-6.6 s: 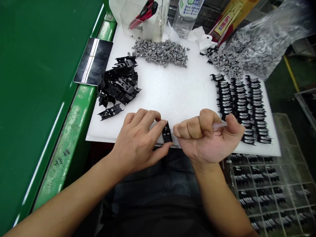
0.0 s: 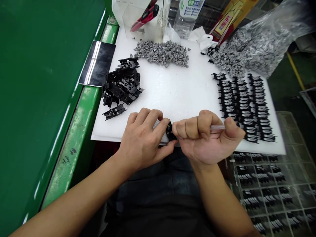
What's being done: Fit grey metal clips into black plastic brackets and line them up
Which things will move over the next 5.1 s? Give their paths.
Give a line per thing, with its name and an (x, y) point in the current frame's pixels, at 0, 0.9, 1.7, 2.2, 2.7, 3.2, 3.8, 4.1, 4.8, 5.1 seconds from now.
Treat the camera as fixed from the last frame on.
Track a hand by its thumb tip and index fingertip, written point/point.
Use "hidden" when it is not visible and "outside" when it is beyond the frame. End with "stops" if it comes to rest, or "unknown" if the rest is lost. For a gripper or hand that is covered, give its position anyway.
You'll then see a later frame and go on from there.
clear plastic syringe: (200, 129) (201, 130) (153, 86) stops
small grey metal clip: hidden hidden (163, 52) (174, 87) (177, 98) (177, 97) (177, 101) (179, 105) (169, 131) (168, 132)
right hand: (236, 113)/(211, 139) (236, 115)/(212, 140) (168, 54)/(163, 58) (179, 84)/(174, 90) (183, 101)/(175, 104) (182, 100)/(176, 99) (181, 100)/(179, 103) (184, 103)/(183, 105) (175, 132)/(172, 134) (176, 132)/(172, 135)

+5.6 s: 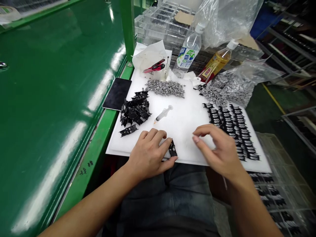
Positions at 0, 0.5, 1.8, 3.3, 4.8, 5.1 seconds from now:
small grey metal clip: hidden (209, 95) (195, 111) (180, 132) hidden hidden
left hand: (175, 157)/(170, 141) (172, 154)/(170, 139) (173, 155)/(169, 140) (175, 156)/(170, 141) (168, 149)/(170, 146) (168, 149)/(170, 147)
right hand: (194, 137)/(194, 136) (211, 97)/(208, 96) (198, 110)/(196, 112) (184, 132)/(182, 134) (182, 150)/(177, 141) (181, 150)/(171, 143)

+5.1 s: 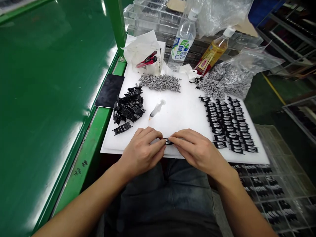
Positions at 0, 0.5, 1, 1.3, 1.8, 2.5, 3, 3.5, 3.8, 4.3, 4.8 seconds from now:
black plastic bracket: (168, 142) (167, 141) (171, 140) (169, 141) (168, 141) (168, 140) (173, 139) (200, 104) (192, 97) stops
right hand: (177, 146)/(166, 140) (179, 147)/(167, 140) (178, 145)/(170, 137) (178, 145)/(170, 139) (178, 146)/(167, 139) (179, 146)/(170, 143) (177, 142)/(173, 136) (206, 108)/(204, 107) (198, 99)/(196, 99) (168, 95)/(162, 91) (153, 101)/(149, 102)

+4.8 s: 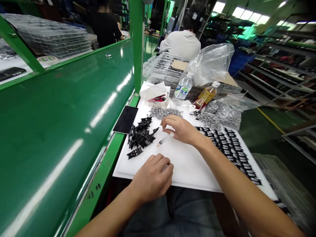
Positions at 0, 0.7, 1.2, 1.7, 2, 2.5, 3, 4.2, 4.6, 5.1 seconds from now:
clear plastic syringe: (165, 139) (165, 139) (208, 141) (207, 168) (209, 155) (199, 161) (199, 162) (201, 164) stops
black plastic bracket: (155, 131) (173, 162) (173, 164) (177, 169) stops
left hand: (170, 173)/(174, 170) (173, 170)/(174, 166) (181, 178)/(175, 162) (180, 178)/(175, 159) (180, 177)/(176, 160) (178, 177)/(175, 162) (179, 177)/(176, 161) (178, 177)/(176, 162) (178, 177)/(175, 162) (181, 177)/(176, 161)
right hand: (165, 130)/(161, 130) (183, 161)/(179, 157) (199, 140)/(202, 143) (205, 169)/(204, 168) (216, 153)/(213, 155) (212, 148)/(207, 166) (209, 149)/(206, 167) (213, 151)/(208, 170) (213, 151)/(208, 171) (216, 152)/(209, 170)

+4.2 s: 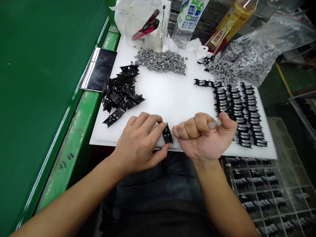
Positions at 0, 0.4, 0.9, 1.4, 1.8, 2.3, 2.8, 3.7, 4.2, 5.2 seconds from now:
clear plastic syringe: (199, 128) (198, 129) (200, 129) (200, 129) (200, 129) (192, 127) (193, 127) (193, 127) (193, 127) (197, 128)
right hand: (225, 109)/(209, 136) (225, 109)/(208, 136) (231, 110)/(210, 135) (229, 111)/(209, 137) (230, 110)/(210, 137) (218, 106)/(204, 133) (216, 107)/(203, 133) (216, 107)/(204, 133) (219, 107)/(205, 134) (225, 109)/(207, 137)

